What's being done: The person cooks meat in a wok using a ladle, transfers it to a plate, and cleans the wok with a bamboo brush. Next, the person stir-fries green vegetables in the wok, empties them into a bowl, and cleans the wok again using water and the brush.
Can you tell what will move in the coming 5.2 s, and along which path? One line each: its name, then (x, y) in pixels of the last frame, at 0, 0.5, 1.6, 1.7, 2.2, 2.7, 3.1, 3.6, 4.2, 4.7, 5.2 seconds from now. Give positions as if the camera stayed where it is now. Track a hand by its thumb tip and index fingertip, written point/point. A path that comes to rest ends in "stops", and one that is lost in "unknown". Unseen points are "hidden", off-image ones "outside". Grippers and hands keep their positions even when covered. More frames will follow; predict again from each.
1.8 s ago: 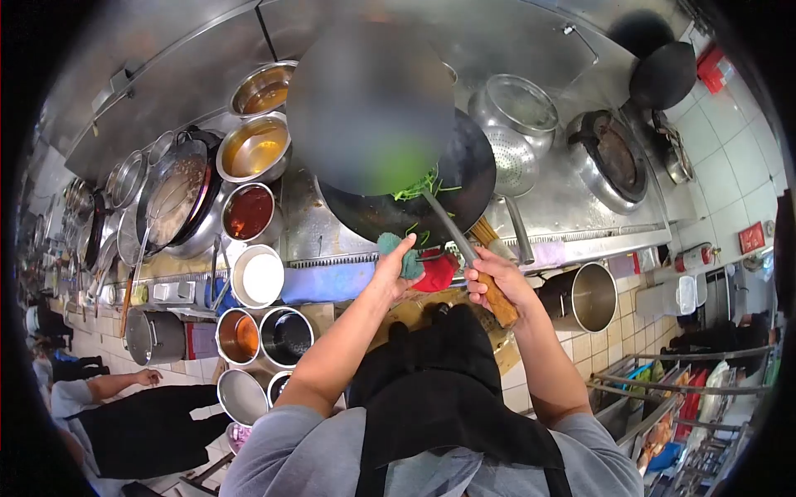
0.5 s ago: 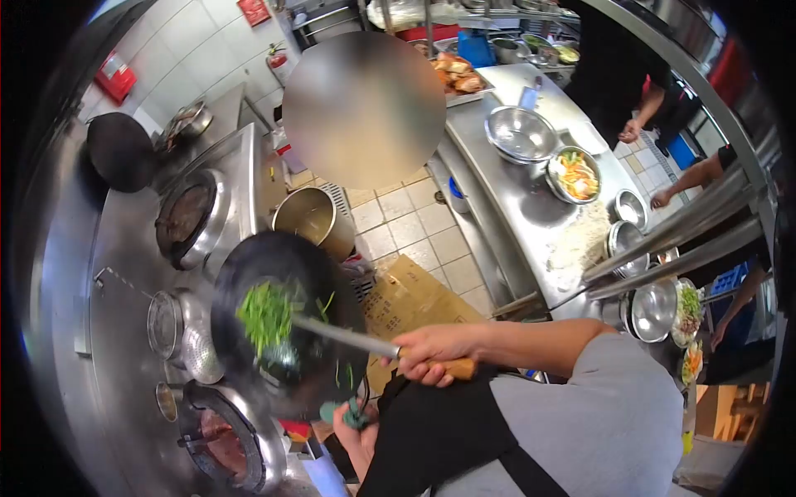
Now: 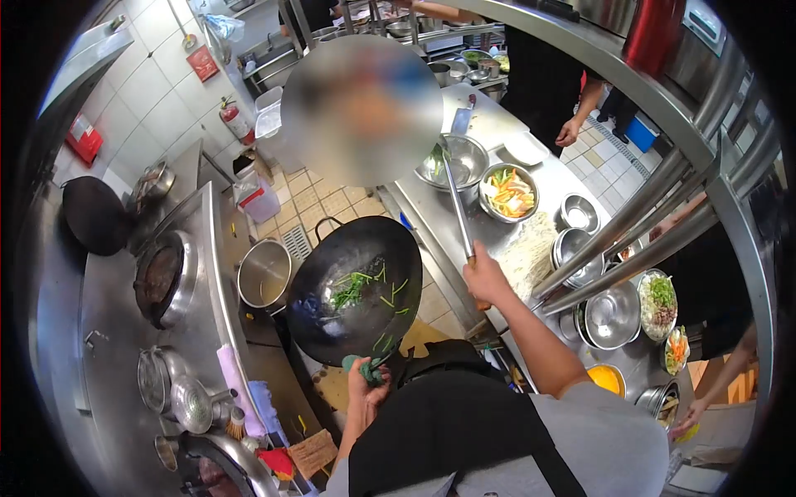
black wok with loop handles: (356, 292) (334, 205) (362, 99) (365, 96) (357, 110) (364, 113) (367, 114) (381, 95) (289, 215) (204, 435) (220, 491)
steel ladle with wooden handle: (460, 217) (421, 201) (426, 131) (422, 149) (445, 168) (447, 159) (460, 164) (485, 175) (394, 203) (313, 297) (188, 414)
green cloth: (363, 369) (339, 276) (346, 169) (352, 162) (310, 168) (313, 170) (319, 170) (370, 152) (275, 292) (248, 472) outside
left hand: (366, 357)/(375, 362) (346, 267)/(346, 270) (357, 166)/(354, 167) (362, 158)/(358, 159) (318, 163)/(319, 164) (320, 164)/(321, 166) (326, 164)/(328, 167) (378, 145)/(373, 144) (275, 283)/(281, 289) (240, 463)/(245, 465) outside
right hand: (468, 267)/(475, 244) (454, 252)/(454, 234) (448, 178)/(453, 160) (439, 206)/(446, 186) (503, 207)/(503, 190) (513, 199)/(506, 178) (520, 201)/(515, 180) (526, 232)/(528, 210) (436, 284)/(439, 263) (389, 330)/(378, 316) (229, 414)/(223, 412)

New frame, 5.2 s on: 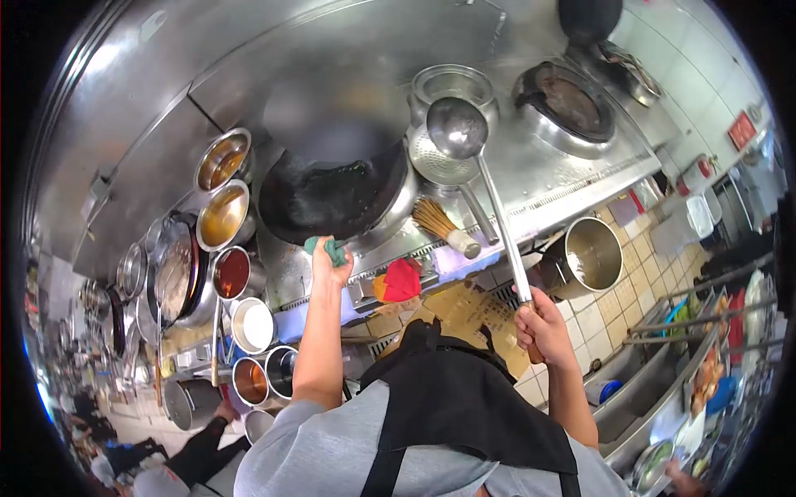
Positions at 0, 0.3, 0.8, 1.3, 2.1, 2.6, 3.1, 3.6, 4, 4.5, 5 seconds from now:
steel ladle with wooden handle: (500, 217) (458, 245) (528, 102) (395, 96) (472, 93) (434, 100) (422, 166) (448, 117) (471, 95) (443, 106) (444, 92)
green cloth: (326, 250) (339, 236) (336, 257) (446, 409) (352, 322) (338, 234) (335, 236) (392, 279) (387, 283) stops
left hand: (330, 234)/(331, 238) (342, 220)/(345, 224) (316, 244)/(337, 247) (463, 406)/(456, 404) (349, 312)/(355, 312) (340, 220)/(342, 223) (330, 222)/(339, 230) (402, 293)/(386, 266) (367, 228)/(352, 212) (358, 226)/(358, 223) (322, 282)/(325, 279)
right hand: (521, 310)/(516, 290) (512, 284)/(496, 286) (563, 157)/(558, 147) (375, 89)/(380, 88) (478, 92)/(483, 92) (466, 93)/(445, 101) (468, 194)/(457, 194) (473, 164)/(474, 150) (477, 91)/(482, 92) (482, 109)/(457, 112) (480, 149)/(479, 131)

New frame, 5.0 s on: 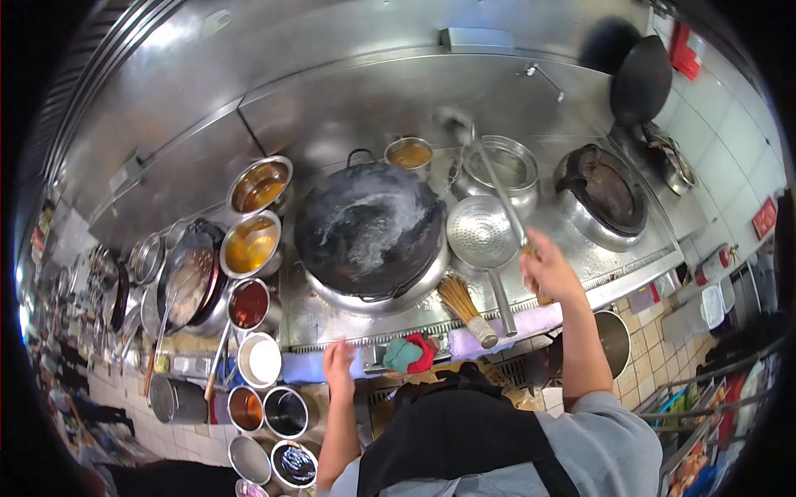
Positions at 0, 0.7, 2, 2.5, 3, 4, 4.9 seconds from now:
steel ladle with wooden handle: (498, 189) (488, 206) (522, 210) (505, 238) (509, 294) hidden hidden
bamboo wok brush: (466, 311) (466, 311) (466, 311) (466, 311) (466, 311) (338, 233) (396, 198)
left hand: (340, 344)/(343, 341) (367, 427)/(372, 429) (367, 423)/(368, 425) (363, 403)/(366, 406) (369, 306)/(366, 300) (384, 304)/(385, 301) (390, 292)/(387, 290)
right hand: (521, 256)/(523, 235) (505, 234)/(502, 233) (532, 242)/(534, 243) (523, 303)/(525, 281) (524, 352)/(528, 332) (356, 241)/(357, 231) (406, 207)/(401, 196)

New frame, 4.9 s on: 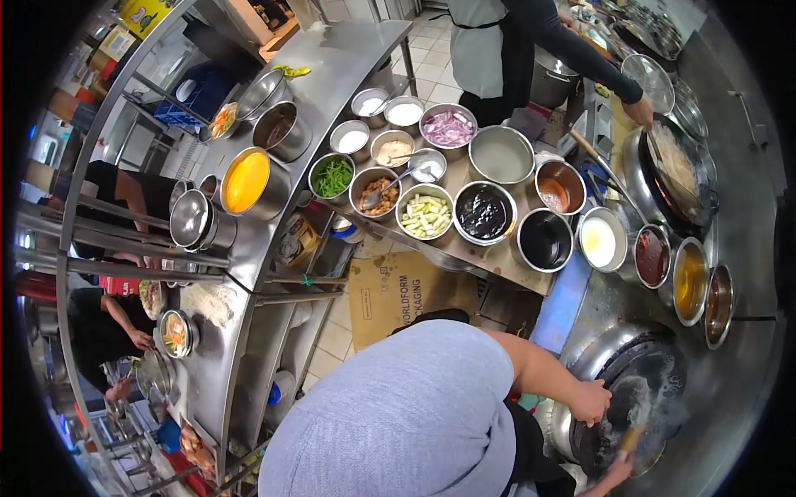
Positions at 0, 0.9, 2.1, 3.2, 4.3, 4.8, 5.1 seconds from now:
black wok with loop handles: (632, 408) (629, 407) (654, 387) (628, 410) stops
steel ladle with wooden handle: hidden (495, 483) (495, 483) (495, 483) (495, 483) (492, 483) outside
bamboo wok brush: (631, 441) (599, 443) (613, 385) (642, 423) outside (522, 466) (522, 466)
left hand: (586, 427)/(588, 421) (597, 411)/(594, 411) (687, 329)/(678, 325) (595, 414)/(594, 410) (541, 376)/(535, 377) (493, 313)/(490, 309) (515, 355)/(514, 356)
right hand: (620, 451)/(629, 449) (588, 469)/(600, 464) (583, 409)/(596, 411) (625, 438)/(627, 440) outside (462, 490)/outside outside

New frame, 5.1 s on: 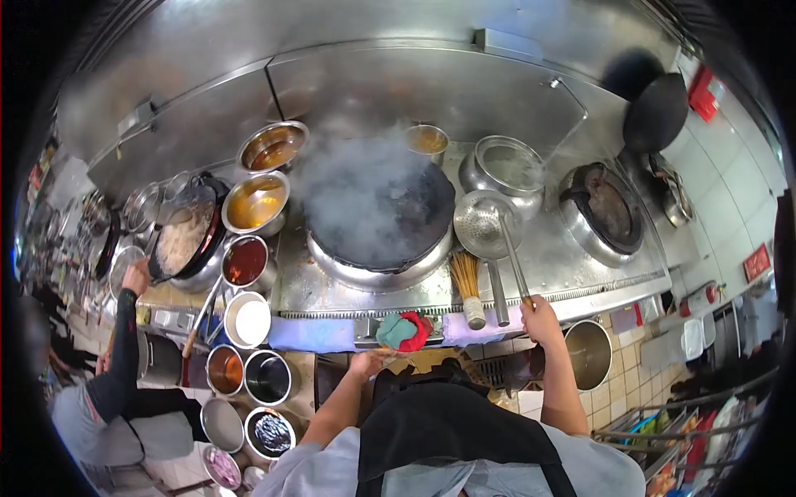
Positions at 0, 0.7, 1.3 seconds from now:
steel ladle with wooden handle: (514, 258) (283, 207) (349, 206)
left hand: (376, 352)/(378, 352) (374, 432)/(371, 430) (350, 428)/(353, 428)
right hand: (522, 306)/(524, 307) (312, 243)/(311, 239) (386, 230)/(374, 231)

